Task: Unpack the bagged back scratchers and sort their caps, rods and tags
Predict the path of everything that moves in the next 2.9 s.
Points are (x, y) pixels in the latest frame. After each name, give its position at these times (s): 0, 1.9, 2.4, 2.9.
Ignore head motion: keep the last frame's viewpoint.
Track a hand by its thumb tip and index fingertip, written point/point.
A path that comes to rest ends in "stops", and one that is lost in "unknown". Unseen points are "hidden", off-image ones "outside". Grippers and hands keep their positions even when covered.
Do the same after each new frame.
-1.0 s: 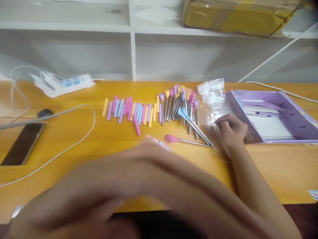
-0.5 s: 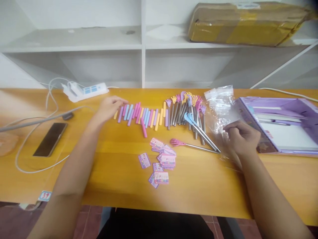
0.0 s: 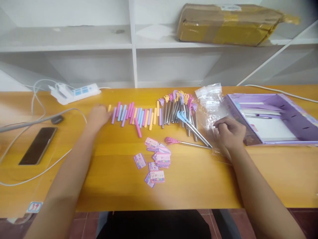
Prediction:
yellow cap: (109, 110) hidden hidden (129, 105)
back scratcher with yellow claw and metal rod: hidden (189, 113) (192, 109) (219, 85)
right hand: (222, 126)/(215, 127) (195, 90)/(194, 91) (194, 88)/(193, 92) (257, 60)/(259, 64)

